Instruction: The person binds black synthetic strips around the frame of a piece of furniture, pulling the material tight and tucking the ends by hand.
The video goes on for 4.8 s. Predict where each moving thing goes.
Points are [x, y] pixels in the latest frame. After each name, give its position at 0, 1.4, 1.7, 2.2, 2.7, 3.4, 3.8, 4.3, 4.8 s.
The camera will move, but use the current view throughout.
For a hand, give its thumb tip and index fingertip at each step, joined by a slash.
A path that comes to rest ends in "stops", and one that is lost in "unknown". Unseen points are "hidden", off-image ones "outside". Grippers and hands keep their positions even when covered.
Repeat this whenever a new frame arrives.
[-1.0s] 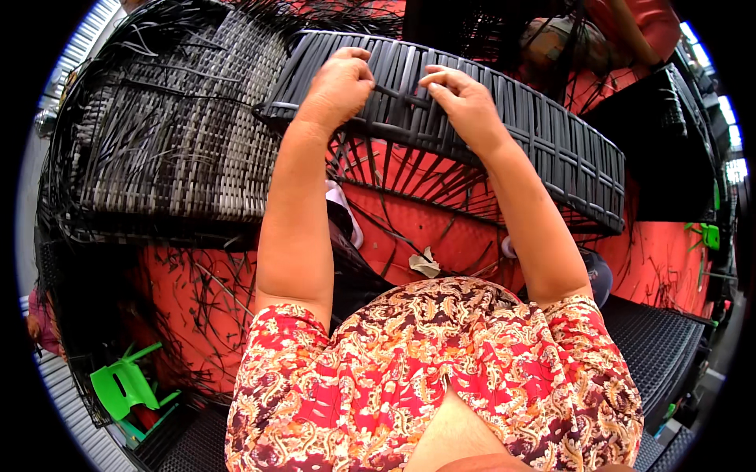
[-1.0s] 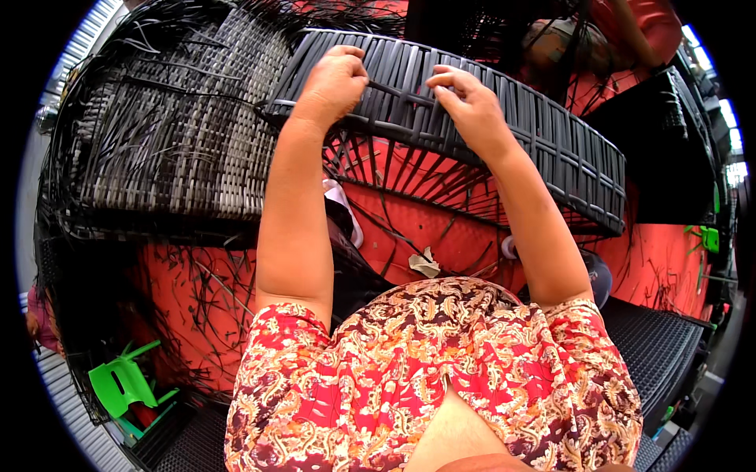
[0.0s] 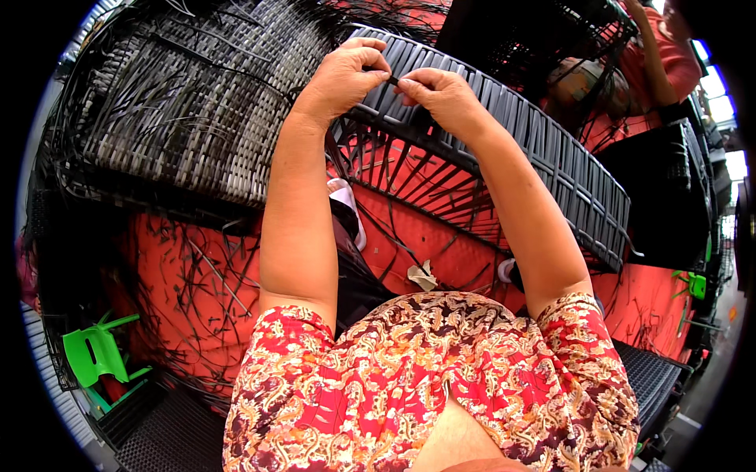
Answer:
black synthetic weaving strip: [393, 81] [447, 69] [447, 69] [444, 66] [451, 67] [438, 80] [443, 91] [423, 96] [409, 95]
left hand: [384, 74]/[386, 70] [404, 94]/[397, 89] [404, 85]/[400, 85] [406, 96]/[394, 90] [410, 89]/[404, 94] [400, 98]/[402, 100] [394, 96]/[405, 97] [398, 93]/[407, 95] [403, 94]/[405, 93]
right hand: [403, 82]/[398, 86] [457, 74]/[449, 79] [457, 75]/[448, 80] [457, 74]/[448, 80] [460, 76]/[451, 80] [446, 83]/[442, 90] [448, 95]/[448, 101] [428, 100]/[425, 98] [416, 93]/[411, 92]

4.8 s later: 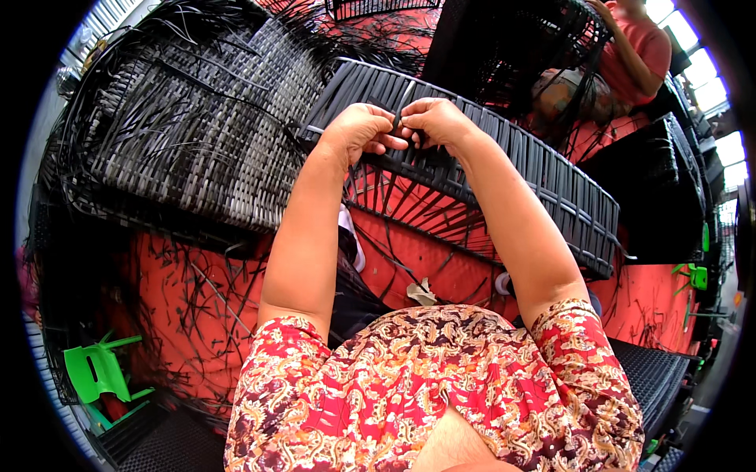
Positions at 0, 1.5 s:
black synthetic weaving strip: [398, 123] [377, 113]
left hand: [393, 122]/[395, 121] [297, 77]/[303, 85]
right hand: [405, 120]/[401, 119] [491, 182]/[500, 156]

